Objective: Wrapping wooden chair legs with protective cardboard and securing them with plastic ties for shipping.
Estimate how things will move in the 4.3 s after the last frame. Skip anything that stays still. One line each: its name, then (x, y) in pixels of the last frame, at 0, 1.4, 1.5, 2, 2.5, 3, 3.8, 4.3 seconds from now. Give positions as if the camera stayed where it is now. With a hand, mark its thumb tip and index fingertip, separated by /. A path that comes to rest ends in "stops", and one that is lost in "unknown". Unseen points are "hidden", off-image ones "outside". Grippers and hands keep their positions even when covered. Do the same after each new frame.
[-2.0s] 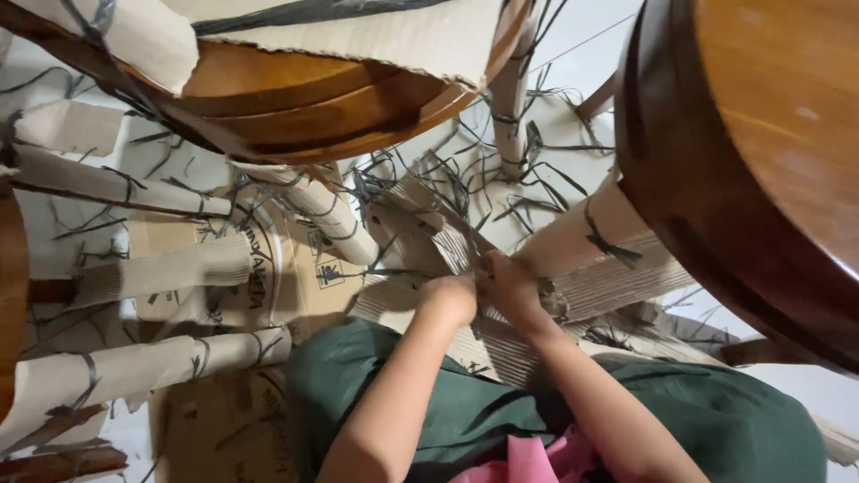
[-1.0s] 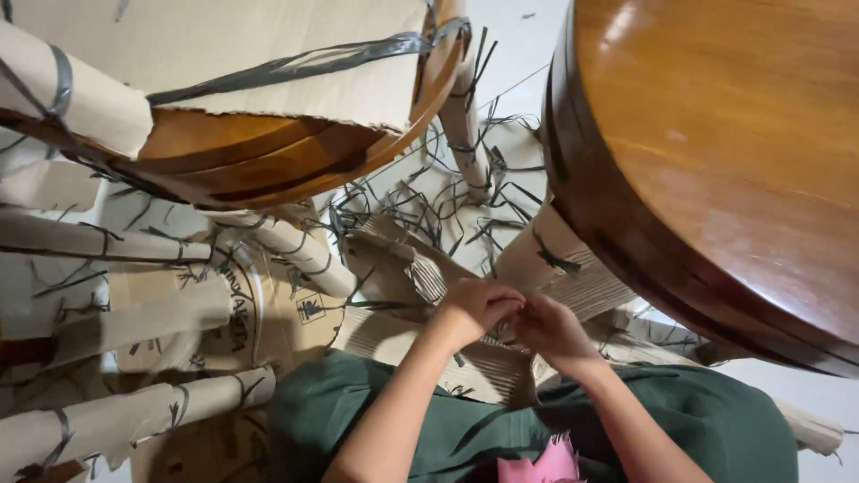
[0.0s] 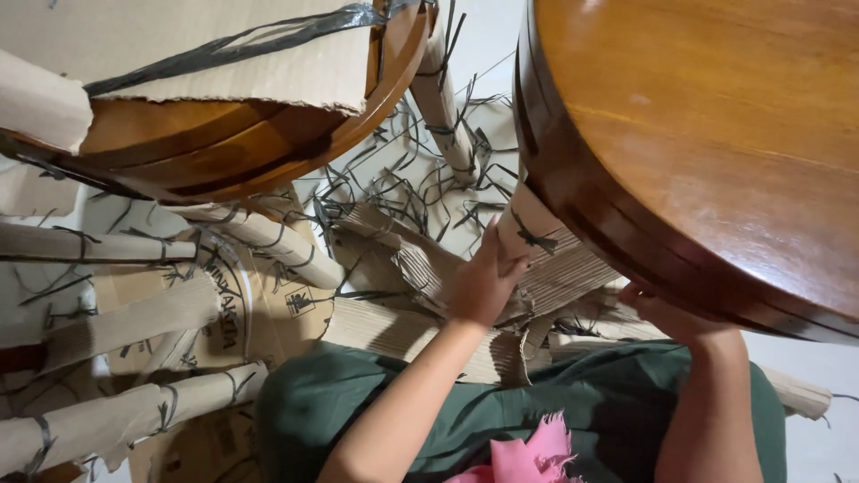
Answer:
black plastic tie strip: hidden (516, 251) (520, 251) (526, 272) (519, 277) (522, 277) (524, 266) (512, 263)
left hand: (525, 259)/(499, 221) (471, 227)/(474, 225) (476, 244)/(480, 243) (501, 269)/(515, 270) (515, 270)/(526, 267) (520, 277)/(526, 268) (510, 260)/(513, 254) (505, 256)/(499, 241)
right hand: (625, 297)/(628, 297) (557, 249)/(555, 243) (553, 255)/(552, 251) (540, 272)/(534, 271) (518, 299)/(513, 296) (535, 284)/(528, 277) (533, 275)/(529, 274) (532, 273)/(520, 270)

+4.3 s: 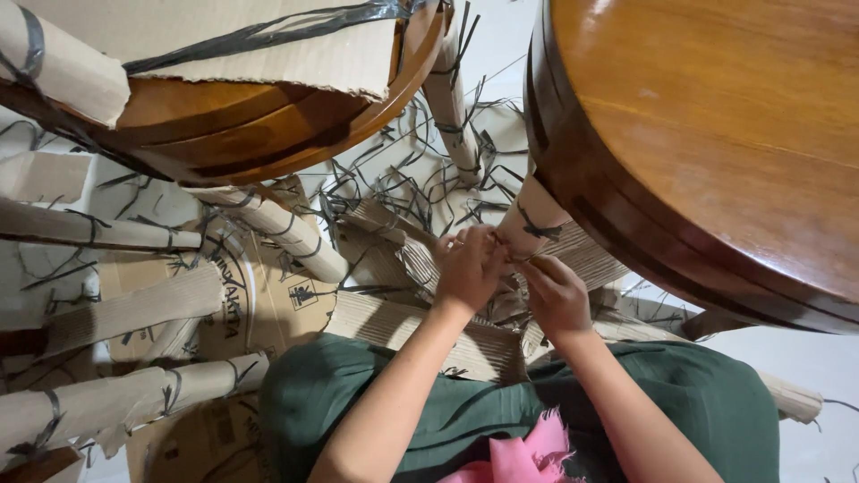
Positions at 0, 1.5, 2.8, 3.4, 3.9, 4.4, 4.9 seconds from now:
left hand: (503, 251)/(498, 236) (496, 249)/(489, 241) (521, 260)/(523, 254) (506, 252)/(500, 251) (513, 273)/(522, 248) (513, 269)/(492, 228) (510, 265)/(502, 222)
right hand: (530, 268)/(518, 264) (542, 247)/(544, 251) (533, 264)/(529, 259) (529, 260)/(520, 263) (519, 259)/(514, 261) (518, 262)/(512, 260) (527, 261)/(522, 258)

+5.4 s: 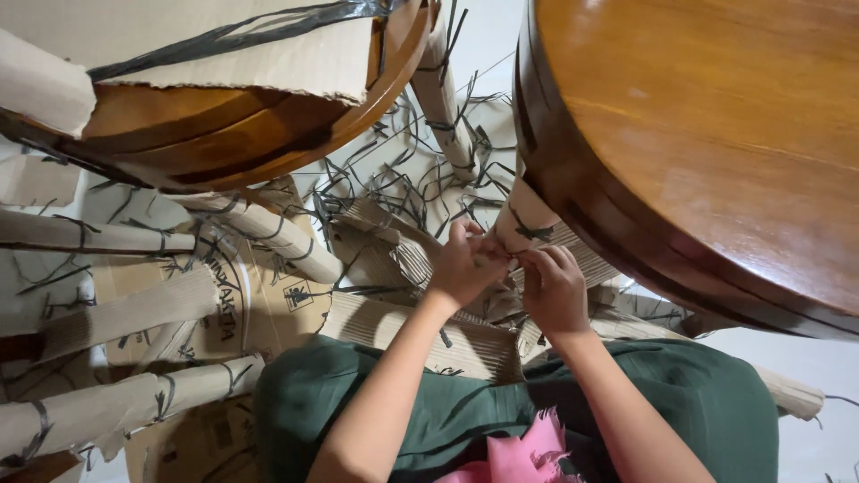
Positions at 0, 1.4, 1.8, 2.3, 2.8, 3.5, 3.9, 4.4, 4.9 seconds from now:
left hand: (510, 269)/(485, 237) (508, 269)/(502, 253) (503, 260)/(497, 253) (498, 256)/(506, 252) (494, 253)/(505, 251) (510, 261)/(518, 255) (515, 265)/(516, 259) (504, 256)/(502, 254) (506, 267)/(506, 257)
right hand: (529, 258)/(521, 258) (519, 262)/(516, 255) (524, 257)/(521, 254) (522, 269)/(517, 264) (532, 262)/(526, 259) (522, 277)/(517, 267) (520, 266)/(519, 259) (529, 263)/(521, 267) (518, 265)/(514, 264)

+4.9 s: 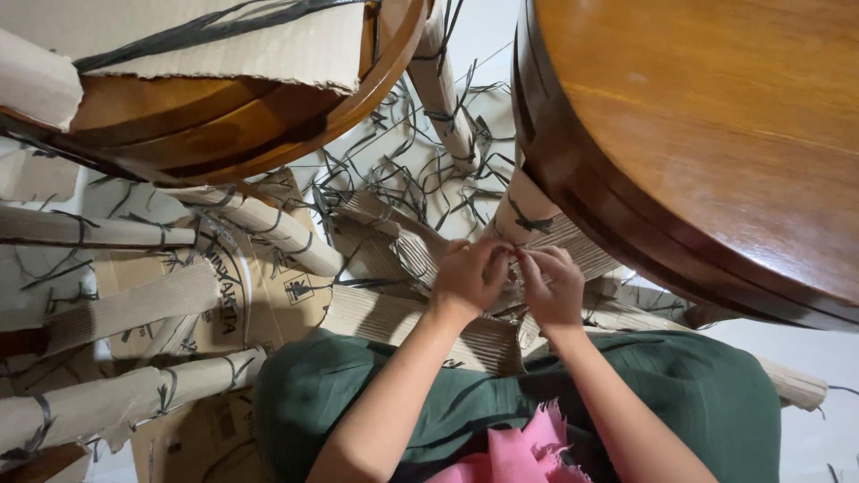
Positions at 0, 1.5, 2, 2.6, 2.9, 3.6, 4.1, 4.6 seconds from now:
black plastic tie strip: hidden hidden hidden hidden hidden (385, 257) (460, 311) (512, 314)
left hand: (507, 258)/(507, 248) (512, 259)/(494, 236) (501, 247)/(482, 233) (434, 359)/(425, 334) (447, 353)/(439, 341) (440, 343)/(433, 337) (460, 334)/(448, 314) (496, 309)/(499, 307)
right hand: (519, 256)/(515, 256) (524, 255)/(518, 256) (537, 250)/(529, 250) (504, 312)/(507, 311) (454, 298)/(457, 301) (391, 265)/(384, 263) (472, 316)/(472, 304) (531, 316)/(524, 311)

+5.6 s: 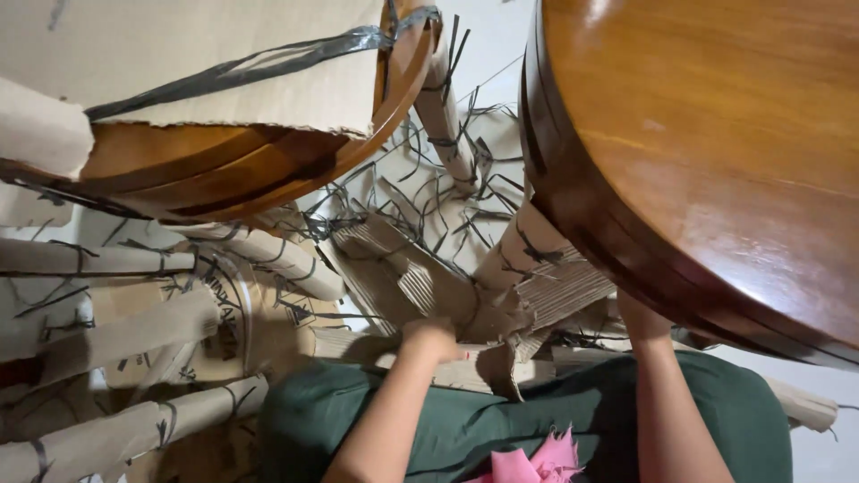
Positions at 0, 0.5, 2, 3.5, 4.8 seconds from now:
black plastic tie strip: hidden hidden (504, 298) (488, 273) (482, 284)
left hand: (471, 353)/(448, 337) (469, 277)/(458, 234) (493, 308)/(496, 310) (487, 280)/(483, 266) (462, 263)/(466, 256)
right hand: (589, 278)/(591, 290) (575, 291)/(576, 289) (516, 307)/(508, 305) (499, 307)/(489, 300) (506, 315)/(500, 314)

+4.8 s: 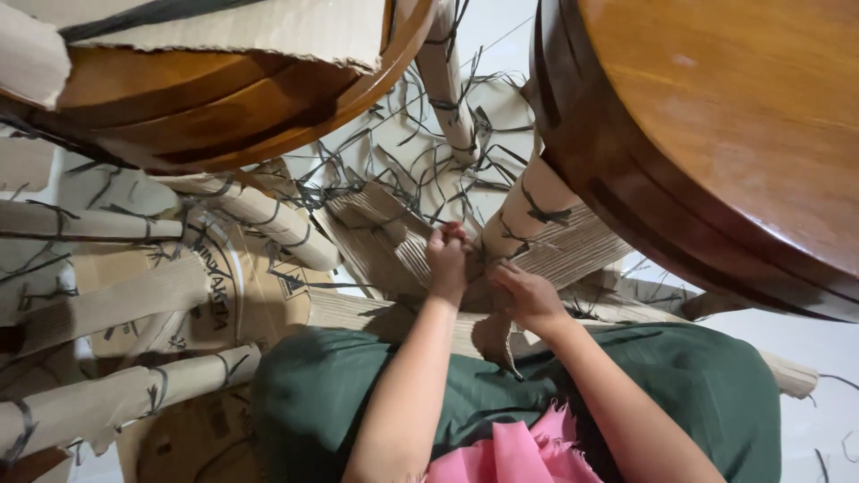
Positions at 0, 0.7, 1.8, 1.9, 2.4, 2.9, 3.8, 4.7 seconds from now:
black plastic tie strip: (476, 252) (496, 259) (499, 261) (499, 261) (492, 256) (494, 260) (496, 259) (504, 280)
left hand: (456, 231)/(460, 223) (488, 251)/(480, 254) (498, 263)/(496, 258) (497, 262)/(493, 257) (492, 260)/(487, 259) (490, 274)/(483, 252) (487, 260)/(471, 246) (476, 292)/(477, 259)
right hand: (500, 282)/(494, 282) (517, 284)/(508, 275) (513, 263)/(506, 260) (514, 264)/(506, 261) (503, 263)/(500, 261) (494, 261)/(493, 259) (512, 266)/(506, 255) (533, 303)/(533, 306)

